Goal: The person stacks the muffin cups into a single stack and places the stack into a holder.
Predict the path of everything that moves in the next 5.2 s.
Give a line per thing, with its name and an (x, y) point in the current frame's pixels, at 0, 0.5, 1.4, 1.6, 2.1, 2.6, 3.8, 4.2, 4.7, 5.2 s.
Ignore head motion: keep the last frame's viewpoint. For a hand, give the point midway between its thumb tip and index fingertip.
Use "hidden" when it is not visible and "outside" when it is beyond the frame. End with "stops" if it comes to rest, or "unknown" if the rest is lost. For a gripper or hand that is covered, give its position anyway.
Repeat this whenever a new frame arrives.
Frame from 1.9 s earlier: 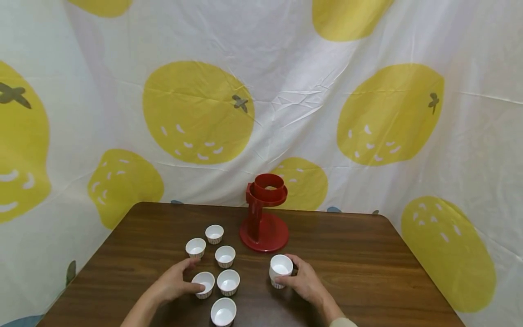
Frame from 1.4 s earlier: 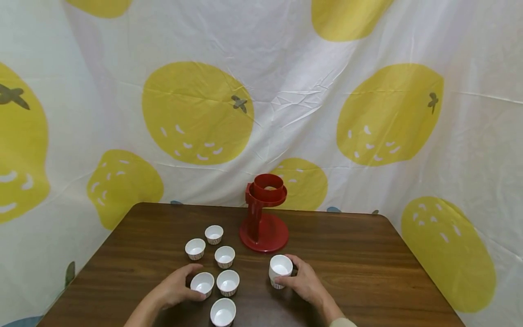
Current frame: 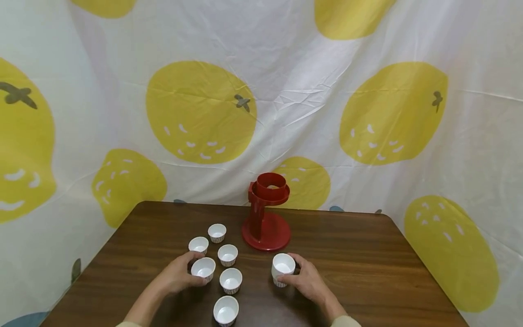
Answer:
white paper muffin cup: (203, 271) (211, 259) (231, 249) (235, 248) (245, 247) (257, 247) (278, 251) (281, 254) (283, 257) (283, 261)
left hand: (212, 263) (220, 253) (238, 243) (242, 243) (252, 241) (262, 241) (282, 248) (285, 250) (287, 254) (286, 257)

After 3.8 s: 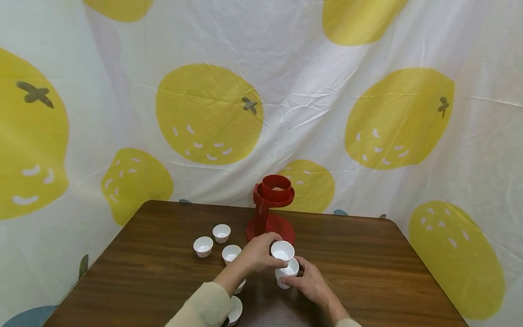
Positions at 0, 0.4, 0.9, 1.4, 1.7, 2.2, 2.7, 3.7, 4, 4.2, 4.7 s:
white paper muffin cup: (282, 253) (285, 255) (287, 259) (287, 262) (287, 264) stops
left hand: (286, 249) (290, 252) (291, 255) (291, 258) (290, 260) (289, 262) (288, 263) (288, 258) (286, 253) (282, 249) (274, 245)

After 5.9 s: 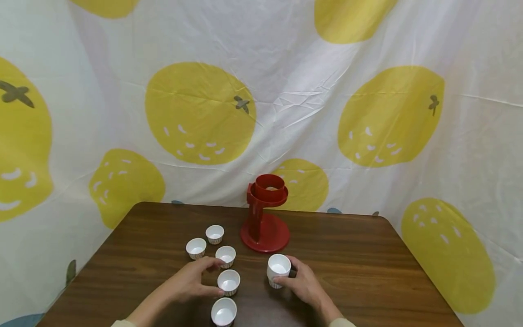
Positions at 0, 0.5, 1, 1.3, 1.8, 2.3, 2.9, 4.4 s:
white paper muffin cup: (224, 312) (224, 312) (224, 312) (224, 312) (224, 314) (225, 314) (227, 305) (244, 268)
left hand: (230, 270) (223, 295) (227, 301) (229, 302) (230, 303) (231, 303) (232, 296) (249, 261)

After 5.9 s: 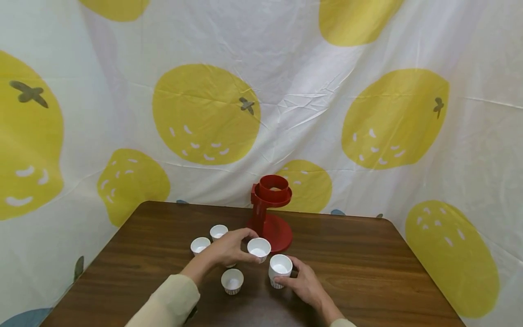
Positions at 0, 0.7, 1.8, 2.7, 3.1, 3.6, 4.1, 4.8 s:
white paper muffin cup: (259, 250) (267, 249) (279, 254) (281, 261) (281, 263) stops
left hand: (262, 246) (270, 245) (282, 250) (283, 256) (283, 259) stops

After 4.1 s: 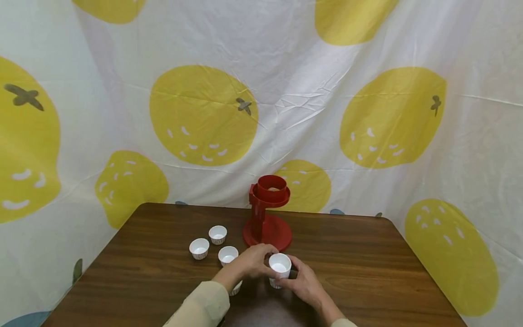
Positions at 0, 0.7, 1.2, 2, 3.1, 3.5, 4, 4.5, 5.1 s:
left hand: (280, 261) (278, 260) (270, 255) (257, 249) (235, 251) (234, 261) (234, 269) (237, 273) (237, 275)

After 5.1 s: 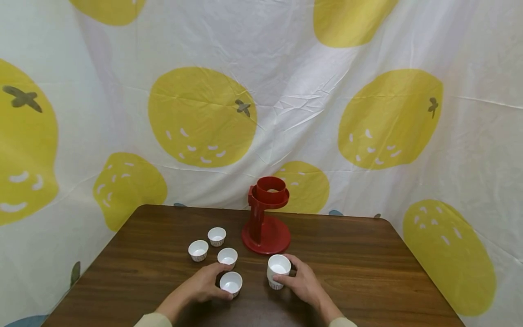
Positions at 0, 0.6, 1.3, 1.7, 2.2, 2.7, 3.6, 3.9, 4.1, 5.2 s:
white paper muffin cup: (231, 284) (230, 282) (235, 274) (238, 268) (245, 260) (249, 257) (260, 252) (263, 250) (265, 249) (279, 254)
left hand: (237, 276) (236, 275) (240, 267) (245, 262) (251, 254) (255, 251) (265, 247) (268, 246) (270, 246) (282, 250)

